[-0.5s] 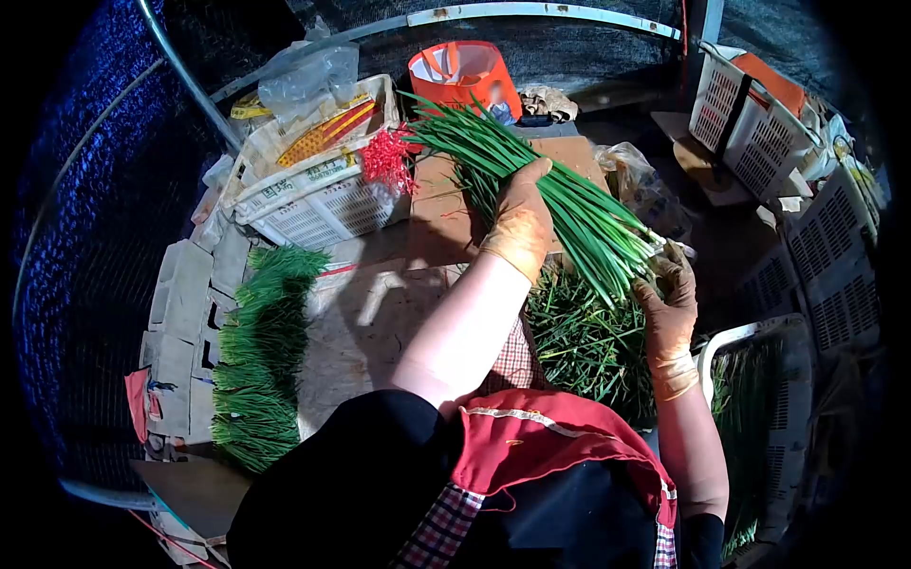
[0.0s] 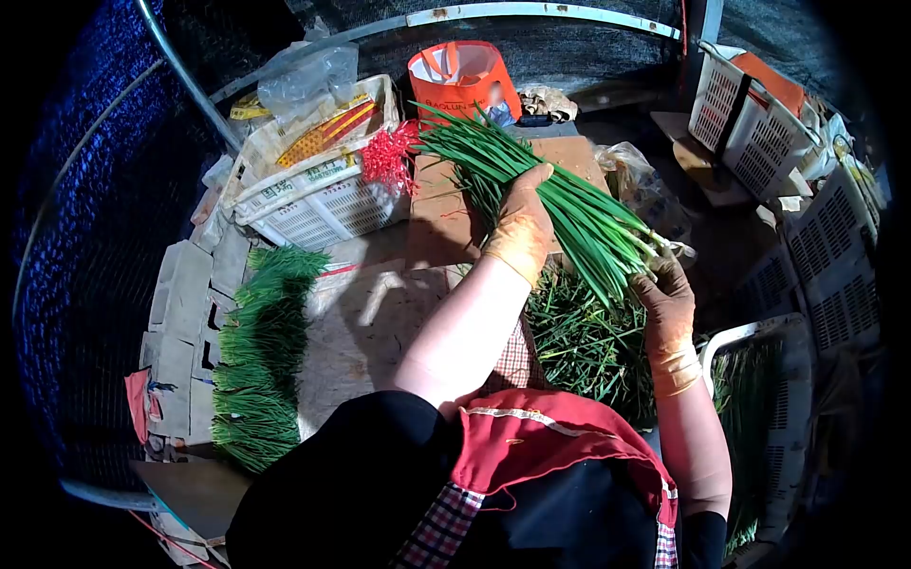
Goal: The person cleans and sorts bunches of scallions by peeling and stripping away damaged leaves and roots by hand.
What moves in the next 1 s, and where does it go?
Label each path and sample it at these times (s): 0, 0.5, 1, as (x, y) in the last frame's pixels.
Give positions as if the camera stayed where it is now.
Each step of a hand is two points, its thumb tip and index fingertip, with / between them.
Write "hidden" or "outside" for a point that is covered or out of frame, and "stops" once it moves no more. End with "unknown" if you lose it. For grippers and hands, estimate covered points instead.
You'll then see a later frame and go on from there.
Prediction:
bunch of green scallions: (548, 193) (546, 197) (515, 188)
left hand: (544, 160)/(554, 167) (532, 162)/(544, 163) (500, 161)/(511, 153)
right hand: (638, 279)/(647, 252) (645, 292)/(650, 287) (672, 307)/(688, 272)

